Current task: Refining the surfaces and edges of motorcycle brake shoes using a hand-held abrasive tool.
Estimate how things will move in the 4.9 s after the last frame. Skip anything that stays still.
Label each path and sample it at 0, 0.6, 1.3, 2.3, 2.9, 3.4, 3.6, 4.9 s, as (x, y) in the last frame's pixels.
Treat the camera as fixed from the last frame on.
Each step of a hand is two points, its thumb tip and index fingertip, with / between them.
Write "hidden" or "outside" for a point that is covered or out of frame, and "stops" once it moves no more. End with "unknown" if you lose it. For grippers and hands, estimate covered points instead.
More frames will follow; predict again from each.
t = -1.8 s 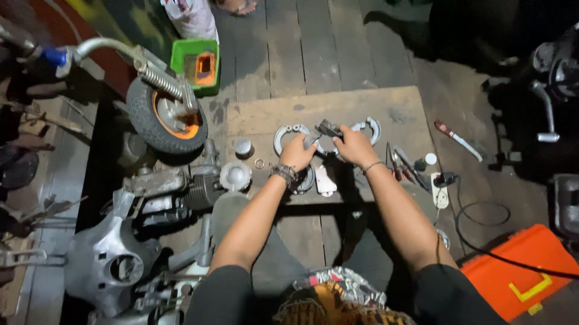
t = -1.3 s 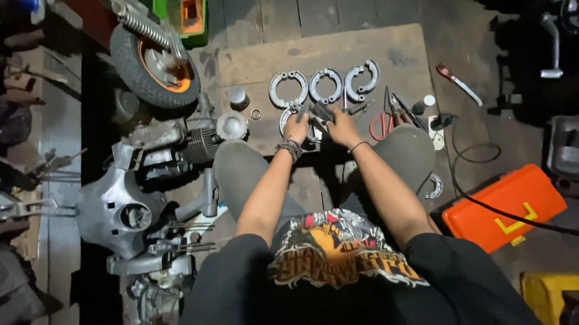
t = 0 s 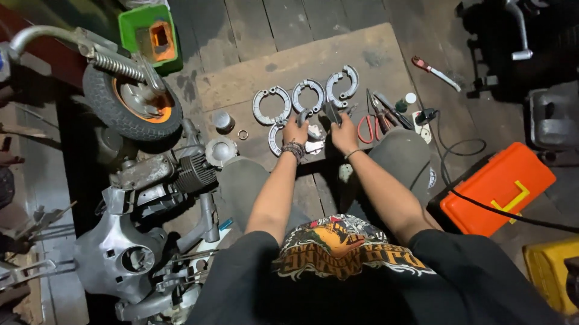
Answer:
dark folded sandpaper: (332, 113) (332, 109) (310, 94) (293, 100) (293, 102) (292, 97) (293, 93) (336, 51)
curved metal brake shoe: (301, 117) (304, 112) (298, 120) (298, 131) stops
curved metal brake shoe: (256, 108) (256, 108) (256, 108) (254, 107) (253, 111) (249, 107) (250, 109) (301, 87)
left hand: (306, 119)/(294, 117) (305, 117)/(297, 114) (296, 109)/(286, 106) (268, 120)/(268, 121) (267, 123)/(268, 122) (269, 121)/(269, 117) (271, 117)/(269, 112) (283, 88)/(277, 78)
right hand: (333, 123)/(335, 118) (332, 120)/(334, 115) (314, 104)/(312, 101) (304, 109)/(301, 95) (303, 110)/(300, 98) (303, 106)/(300, 95) (304, 103)/(302, 92) (327, 64)/(333, 65)

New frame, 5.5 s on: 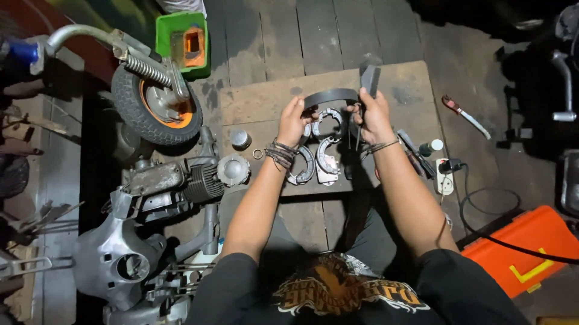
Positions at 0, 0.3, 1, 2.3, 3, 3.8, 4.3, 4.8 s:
dark folded sandpaper: (370, 79) (368, 76) (365, 77) (325, 108) (324, 108) (324, 105) (326, 104) (330, 102)
curved metal brake shoe: (329, 96) (329, 96) (338, 115) (322, 116) (321, 117) (320, 114) (316, 109) (311, 105)
left hand: (301, 101)/(306, 96) (299, 101)/(305, 98) (332, 126)/(332, 123) (330, 116)/(323, 133) (333, 120)/(324, 133) (328, 114)/(321, 130) (322, 112)/(318, 126) (317, 106)/(311, 122)
right hand: (365, 89)/(365, 93) (363, 90)/(362, 92) (359, 90)/(360, 90) (333, 110)/(336, 101) (332, 110)/(336, 101) (333, 108)/(335, 99) (335, 108)/(336, 99) (338, 107)/(338, 100)

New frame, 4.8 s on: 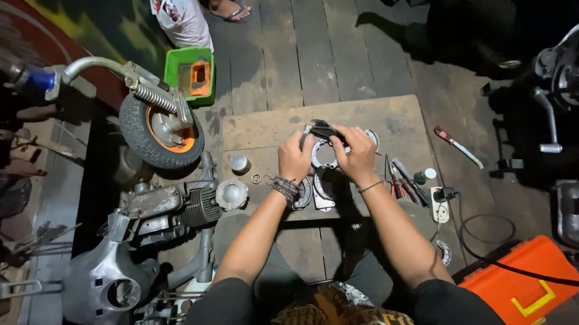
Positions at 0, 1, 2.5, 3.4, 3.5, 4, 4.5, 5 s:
dark folded sandpaper: (324, 131) (321, 132) (332, 121) (320, 136) stops
curved metal brake shoe: (307, 133) (310, 137) (309, 136) (312, 145) (314, 145) (311, 145) (306, 136) (310, 143)
left hand: (312, 134)/(306, 149) (320, 138)/(311, 150) (314, 136)/(305, 149) (323, 144)/(312, 157) (324, 145)/(313, 158) (321, 141)/(314, 153) (313, 136)/(308, 138) (321, 141)/(313, 151)
right hand: (331, 135)/(332, 128) (329, 137)/(328, 127) (339, 133)/(342, 114) (335, 138)/(327, 136) stops

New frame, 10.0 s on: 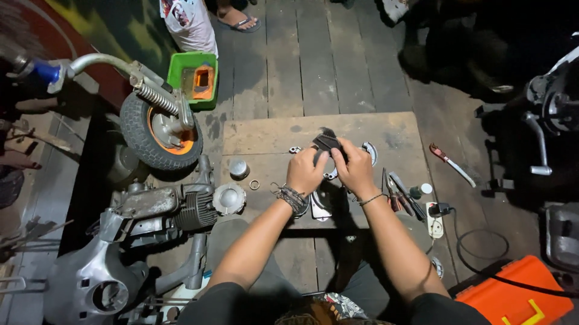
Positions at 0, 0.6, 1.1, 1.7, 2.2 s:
dark folded sandpaper: (327, 143) (327, 142) (327, 140) (317, 128) (321, 126)
curved metal brake shoe: (319, 153) (314, 149) (312, 146) (310, 142) (312, 139)
left hand: (327, 152)/(317, 165) (323, 148)/(314, 159) (319, 144)/(313, 155) (316, 141)/(311, 143) (318, 138)/(313, 141)
right hand: (335, 150)/(333, 140) (334, 150)/(333, 139) (334, 148)/(332, 140) (325, 132)/(326, 137) (330, 132)/(327, 130)

